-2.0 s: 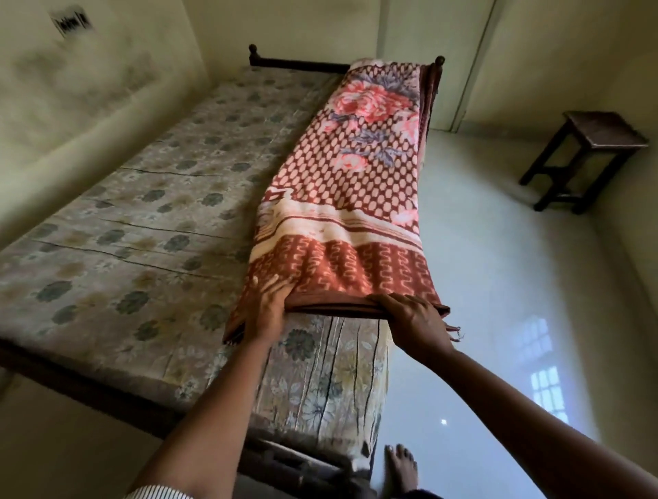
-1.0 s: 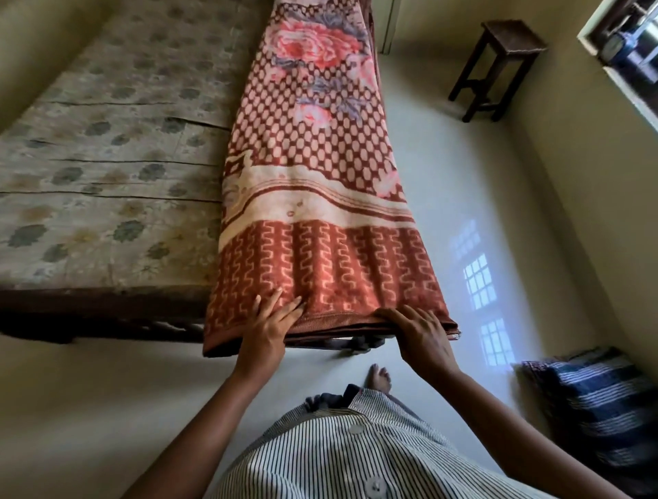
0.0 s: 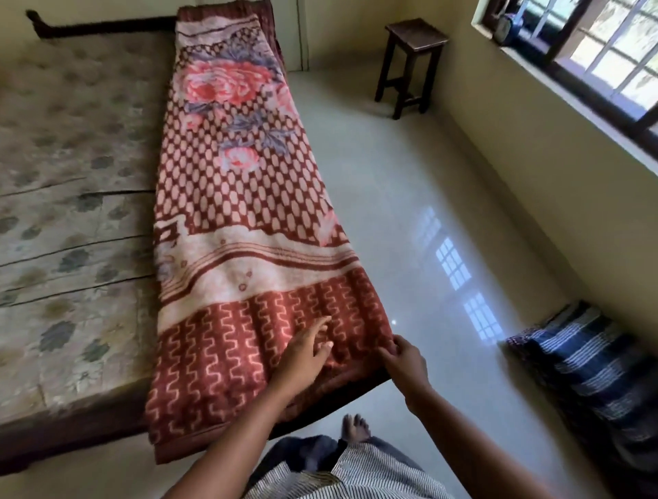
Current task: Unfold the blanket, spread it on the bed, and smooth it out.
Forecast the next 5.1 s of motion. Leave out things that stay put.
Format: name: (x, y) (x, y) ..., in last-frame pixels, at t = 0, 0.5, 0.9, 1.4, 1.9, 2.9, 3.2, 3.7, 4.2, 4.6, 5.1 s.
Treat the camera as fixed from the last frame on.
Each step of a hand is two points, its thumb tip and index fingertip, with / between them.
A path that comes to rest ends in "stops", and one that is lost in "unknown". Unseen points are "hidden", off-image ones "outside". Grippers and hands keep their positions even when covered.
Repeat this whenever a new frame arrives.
maroon floral blanket: (245, 190) (216, 169) (160, 190) outside outside (206, 192) (206, 192) (176, 181) (206, 208) (240, 209) (331, 165)
left hand: (330, 340)/(329, 312) (299, 286)/(309, 287) (198, 303)/(207, 301) outside outside (111, 453)/(140, 426) (237, 405)/(255, 383) (297, 328)/(309, 336) (311, 314)/(323, 317) (376, 277)/(369, 291) (480, 246)/(472, 251)
right hand: (376, 348)/(379, 337) (299, 332)/(305, 327) (221, 361)/(221, 349) outside outside (182, 498)/(193, 483) (332, 405)/(352, 411) (297, 351)/(295, 333) (331, 307)/(329, 297) (410, 291)/(408, 293) (566, 249)/(561, 249)

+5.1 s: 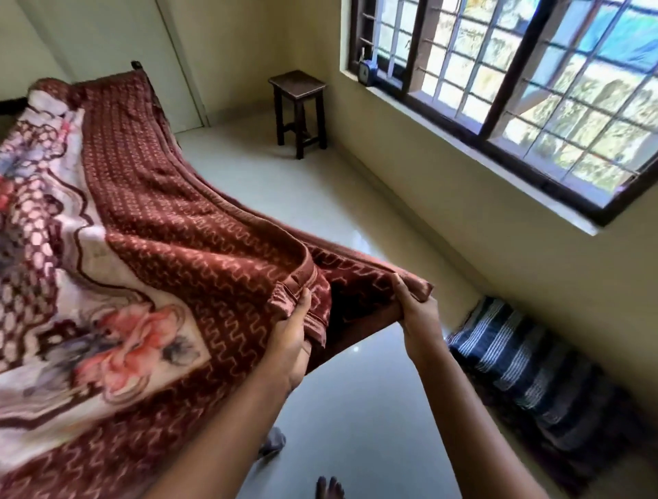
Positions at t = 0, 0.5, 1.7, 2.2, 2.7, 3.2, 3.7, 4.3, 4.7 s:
maroon floral blanket: (108, 252) (97, 264) outside outside outside outside outside outside outside
left hand: (309, 295)/(315, 297) (266, 367)/(266, 363) (23, 448)/(42, 441) outside outside outside outside outside outside
right hand: (390, 278)/(387, 279) (331, 365)/(325, 364) (15, 498)/(11, 493) outside outside outside outside outside outside

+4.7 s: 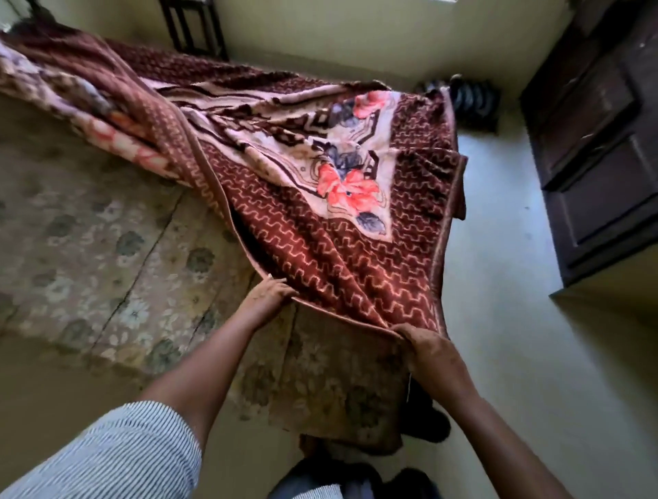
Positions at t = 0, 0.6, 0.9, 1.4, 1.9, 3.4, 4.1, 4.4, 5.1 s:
maroon floral blanket: (278, 154) (195, 234) (168, 277) (82, 271) (49, 240) outside outside outside outside
left hand: (283, 302)/(292, 296) (202, 496)/outside outside outside (39, 413)/(48, 405) outside outside outside outside
right hand: (399, 343)/(385, 328) outside outside outside outside outside outside outside outside

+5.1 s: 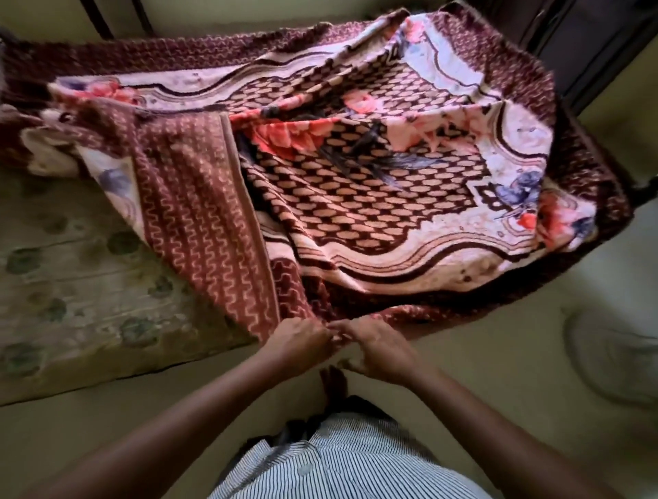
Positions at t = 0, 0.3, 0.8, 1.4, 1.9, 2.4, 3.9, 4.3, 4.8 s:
maroon floral blanket: (324, 170) (281, 200) (262, 226) (241, 249) (225, 259) (150, 259) (53, 252) (6, 264) outside
left hand: (335, 342)/(330, 338) (236, 364)/(237, 351) outside outside outside outside/(54, 498) outside outside outside
right hand: (341, 358)/(331, 333) (303, 416)/(298, 404) (287, 471)/(280, 465) outside outside/(209, 491) outside outside outside outside

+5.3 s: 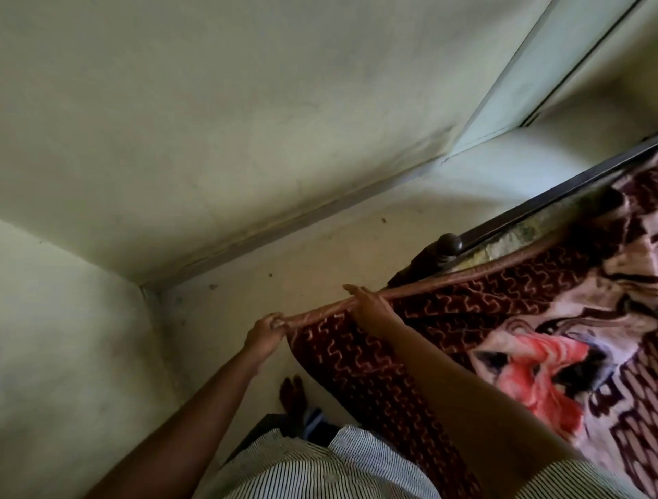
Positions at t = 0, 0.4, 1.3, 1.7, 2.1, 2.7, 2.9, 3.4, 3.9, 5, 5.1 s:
maroon floral blanket: (560, 355) (597, 306) outside outside outside outside outside outside outside outside outside
left hand: (289, 322)/(284, 315) (347, 253)/(350, 250) (498, 189)/(506, 195) (502, 221)/(530, 233) (515, 237)/(524, 250) (549, 223)/(546, 235) (549, 217)/(570, 232) (654, 194)/outside outside outside outside
right hand: (354, 305)/(345, 293) (426, 283)/(422, 274) (476, 259)/(480, 275) (491, 250)/(494, 257) (508, 232)/(508, 236) (528, 225)/(551, 246) (568, 212)/(570, 226) (552, 234)/(574, 252) outside outside outside

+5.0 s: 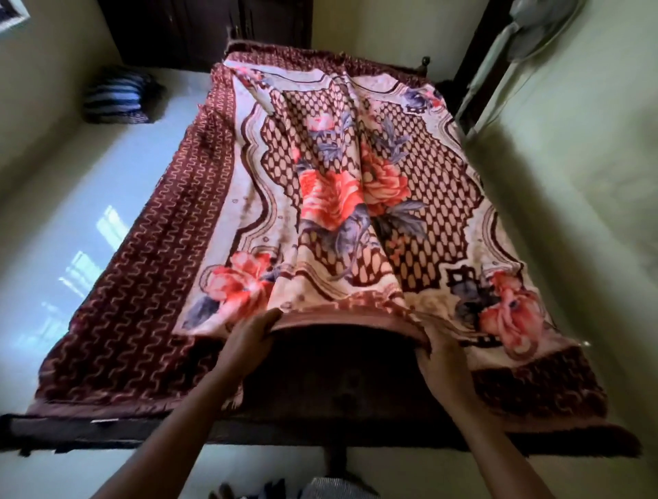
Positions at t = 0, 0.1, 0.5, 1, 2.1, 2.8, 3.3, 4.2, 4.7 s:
maroon floral blanket: (339, 201) (339, 200) (319, 198) (324, 200) (294, 207) (272, 196) (273, 204) (284, 207) (284, 207)
left hand: (272, 332)/(280, 311) (252, 337)/(262, 322) (186, 355)/(210, 315) (103, 332)/(120, 315) outside outside outside outside/(4, 238) (125, 190)/(130, 198)
right hand: (417, 346)/(414, 320) (376, 362)/(386, 329) (251, 359)/(245, 329) (268, 355)/(272, 323) outside/(22, 325) outside outside (26, 279)/(32, 273) (110, 232)/(107, 234)

